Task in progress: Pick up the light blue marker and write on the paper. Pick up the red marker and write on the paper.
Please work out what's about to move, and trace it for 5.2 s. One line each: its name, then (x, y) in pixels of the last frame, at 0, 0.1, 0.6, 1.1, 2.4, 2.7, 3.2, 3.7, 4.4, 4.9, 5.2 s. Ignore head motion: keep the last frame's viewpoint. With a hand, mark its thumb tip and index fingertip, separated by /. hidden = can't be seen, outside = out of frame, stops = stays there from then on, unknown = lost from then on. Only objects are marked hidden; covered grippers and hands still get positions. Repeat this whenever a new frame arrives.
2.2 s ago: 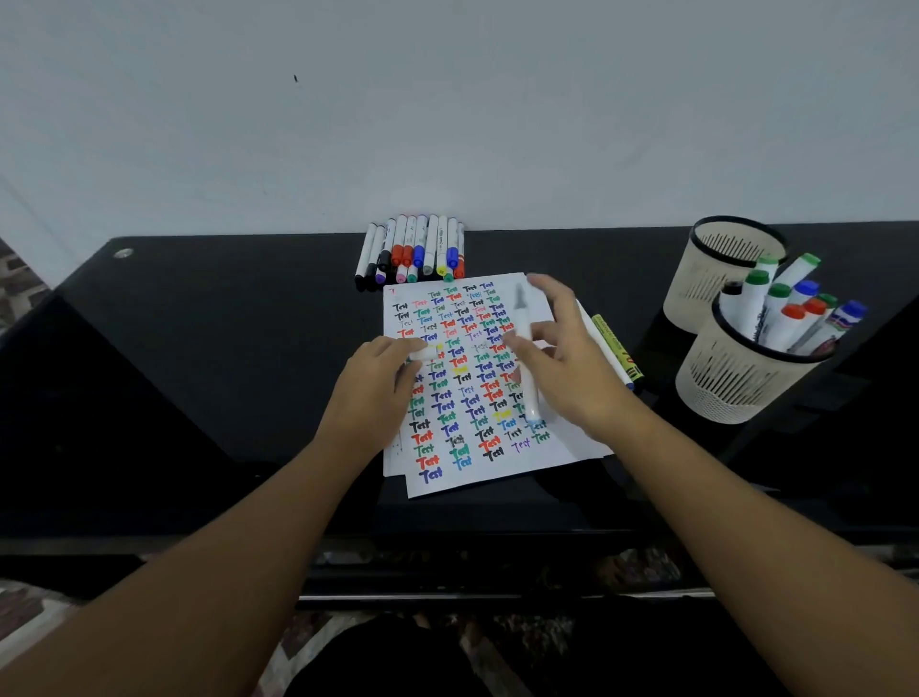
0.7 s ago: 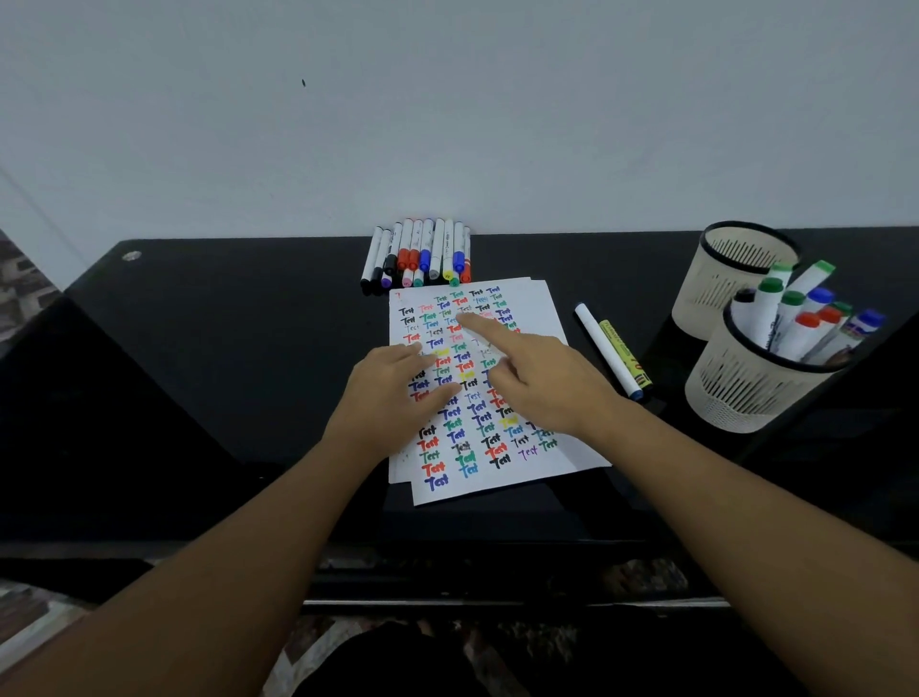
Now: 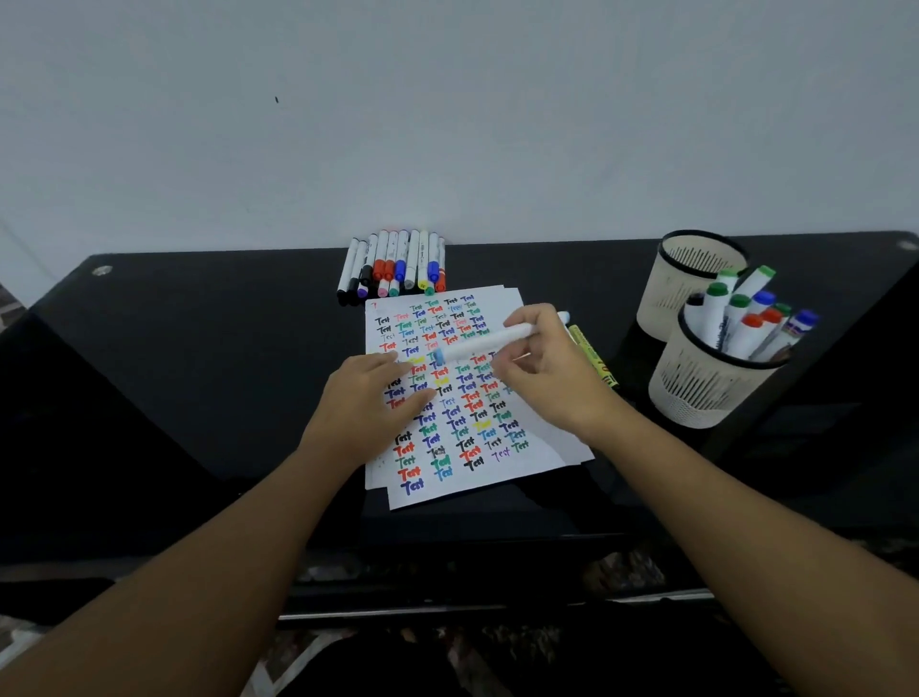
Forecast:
light blue marker: (497, 339) (519, 338) (755, 254) (768, 283) (734, 336) stops
red whiteboard marker: (441, 264) (441, 264) (441, 264) (441, 264) (441, 264) (441, 264) (441, 258) (458, 258) (481, 249) (478, 350) (453, 374)
red marker cap: (441, 283) (441, 283) (441, 283) (441, 283) (441, 283) (441, 283) (442, 284) (460, 279) (473, 237) (457, 348) (433, 374)
left hand: (429, 391)/(407, 360) (428, 390)/(407, 361) (438, 399)/(413, 356) (437, 400)/(411, 359) (430, 387)/(402, 352) (426, 382)/(403, 352) (425, 381)/(405, 351) (424, 380)/(405, 349) (424, 378)/(405, 350) (427, 379)/(403, 338) (425, 385)/(422, 359)
right hand: (501, 361)/(504, 332) (518, 338)/(521, 332) (714, 267)/(737, 282) (738, 321)/(815, 242) (494, 327)/(485, 310) (453, 310)/(443, 290) (447, 291)/(434, 274) (455, 287)/(450, 270) (473, 247)/(474, 234) (460, 351)/(461, 343) (441, 372)/(436, 364)

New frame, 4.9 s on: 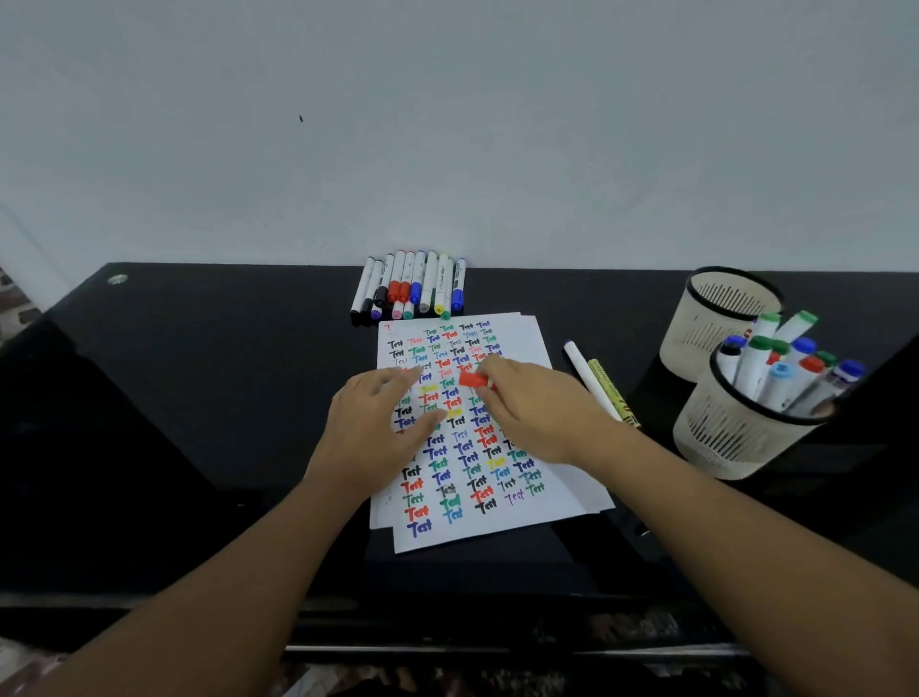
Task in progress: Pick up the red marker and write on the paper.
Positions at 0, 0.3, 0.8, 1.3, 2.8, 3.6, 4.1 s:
red whiteboard marker: (495, 384) (468, 407) (492, 397) (522, 422) (590, 421) (599, 420) (600, 419)
red marker cap: (472, 379) (446, 406) (438, 401) hidden (438, 416) stops
left hand: (440, 411)/(417, 365) (437, 417)/(436, 388) (428, 413)/(428, 393) (450, 428)/(468, 380) (473, 457)/(474, 407) stops
right hand: (476, 384)/(477, 374) (455, 405)/(450, 395) (473, 399)/(463, 366) (531, 425)/(521, 395) (542, 422)/(543, 428) (551, 420)/(551, 426) (554, 421)/(555, 427)

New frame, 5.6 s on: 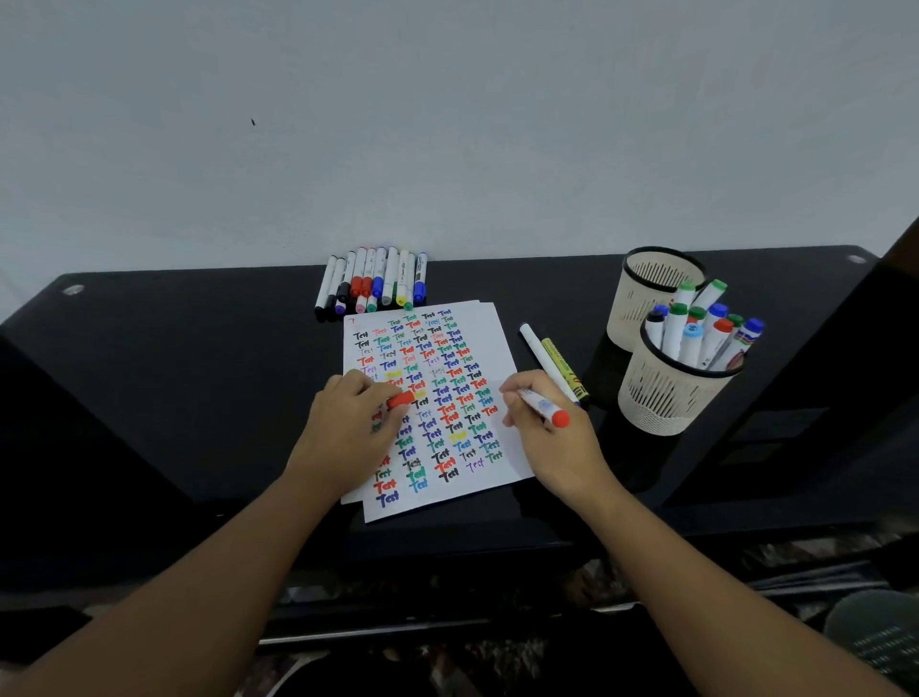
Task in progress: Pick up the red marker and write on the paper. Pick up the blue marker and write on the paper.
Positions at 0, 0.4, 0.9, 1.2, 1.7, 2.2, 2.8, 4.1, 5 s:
red whiteboard marker: (540, 404) (516, 386) (479, 394) (475, 391) (459, 404) (471, 385) (528, 366) (730, 304) (701, 354)
red marker cap: (401, 400) (402, 394) (403, 392) (405, 394) (414, 401) (450, 366) (553, 306) hidden hidden
left hand: (403, 408)/(398, 385) (397, 401)/(400, 379) (398, 401)/(400, 376) (399, 403)/(400, 376) (405, 411)/(406, 380) (419, 417)/(402, 371) (430, 425)/(407, 381) (424, 425)/(406, 383) (416, 408)/(403, 375)
right hand: (515, 394)/(503, 389) (505, 363)/(491, 344) (464, 397)/(453, 380) (463, 395)/(451, 376) (438, 404)/(425, 374) (456, 384)/(431, 346) (535, 370)/(505, 335) (698, 341)/(789, 239) (569, 326)/(562, 317)

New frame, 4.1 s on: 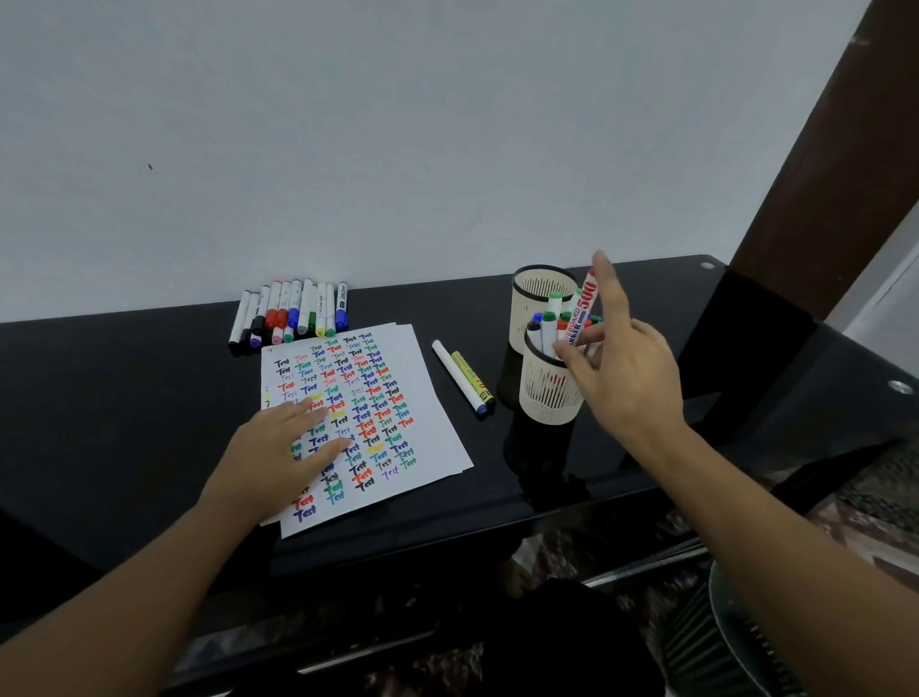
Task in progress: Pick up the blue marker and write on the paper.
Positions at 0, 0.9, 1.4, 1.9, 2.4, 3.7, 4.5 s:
red whiteboard marker: (582, 308) (568, 351) stops
blue whiteboard marker: (342, 306) (342, 306) (342, 306) (342, 304) (351, 320) (339, 392) (324, 402)
blue marker cap: (342, 320) (342, 320) (342, 320) (348, 320) (351, 321) (323, 392) (304, 405)
left hand: (342, 443)/(325, 406) (334, 428)/(321, 398) (315, 414)/(295, 378) (313, 413)/(296, 378) (313, 412)/(296, 378) (302, 412)/(300, 379) (296, 410)/(298, 399)
right hand: (563, 340)/(612, 254) (457, 337)/(452, 330) (361, 346)/(350, 327) (355, 324)/(341, 313) (367, 321)/(347, 310) (327, 394)/(330, 387) (311, 401)/(309, 393)

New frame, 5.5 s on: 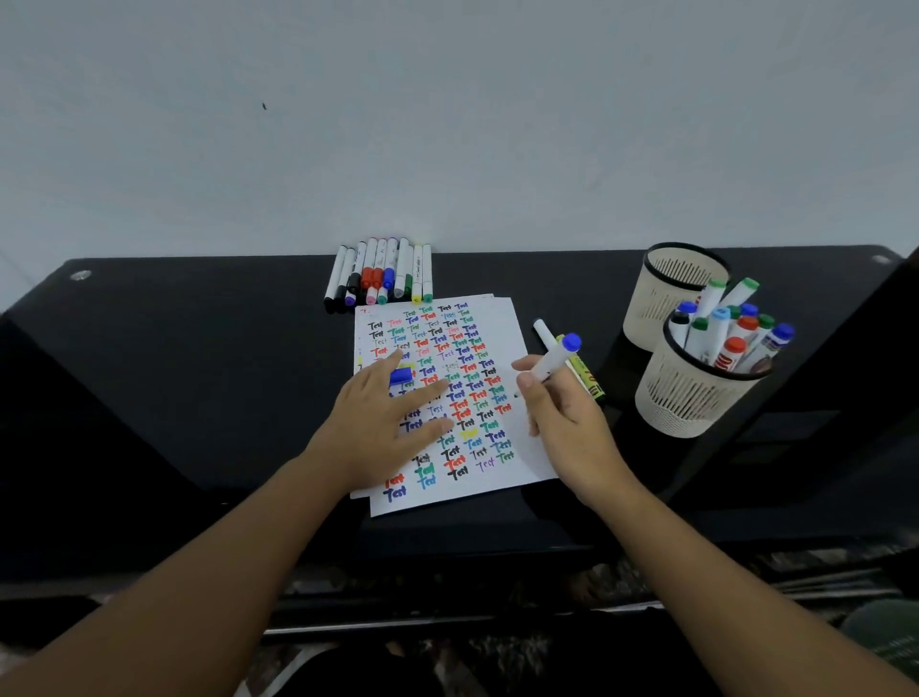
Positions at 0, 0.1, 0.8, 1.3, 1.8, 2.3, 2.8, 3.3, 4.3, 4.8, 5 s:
blue whiteboard marker: (550, 362) (550, 364) (560, 399) (555, 399) (555, 399) (561, 399) (561, 399) (563, 399) (565, 397) (539, 400) (534, 390)
left hand: (445, 421)/(447, 380) (445, 421)/(443, 379) (447, 424)/(441, 378) (447, 424)/(441, 380) (447, 425)/(441, 379) (447, 425)/(441, 380) (448, 424)/(442, 380) (447, 423)/(442, 380) (447, 421)/(441, 374) (396, 386)/(401, 368) (400, 388)/(407, 368)
right hand: (525, 372)/(514, 370) (523, 377)/(516, 379) (525, 400)/(522, 407) (520, 402)/(517, 408) (522, 402)/(519, 407) (528, 402)/(525, 409) (526, 404)/(523, 410) (530, 399)/(528, 411) (533, 398)/(533, 415) (544, 423)/(516, 368) (537, 380)/(505, 351)

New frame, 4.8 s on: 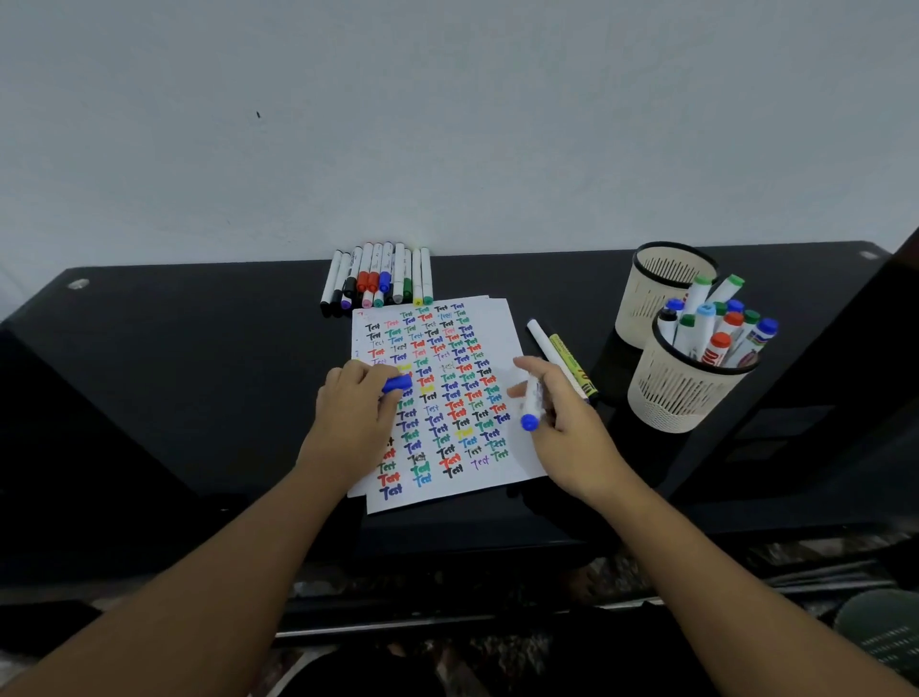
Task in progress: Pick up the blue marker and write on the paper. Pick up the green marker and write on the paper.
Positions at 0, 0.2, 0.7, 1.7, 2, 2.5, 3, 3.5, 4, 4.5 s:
blue whiteboard marker: (533, 398) (527, 388) (473, 382) (449, 381) (460, 366) (496, 315) (618, 178) (674, 222) (687, 247) (701, 273)
blue marker cap: (398, 384) (400, 383) (406, 382) (420, 379) (442, 354) (481, 292) (596, 224) (658, 264) hidden hidden
left hand: (392, 387)/(397, 370) (396, 389)/(403, 369) (401, 387)/(401, 369) (418, 400)/(406, 345) (425, 401)/(396, 347) (427, 401)/(403, 365) (432, 406)/(407, 364) (434, 405)/(408, 361) (435, 407)/(410, 364) (421, 401)/(399, 349)
right hand: (538, 420)/(510, 367) (531, 378)/(499, 351) (475, 386)/(462, 367) (445, 383)/(417, 335) (463, 368)/(427, 323) (494, 325)/(459, 313) (597, 170)/(599, 201) (651, 234)/(675, 228) (618, 199)/(627, 205) (470, 303)/(456, 294)

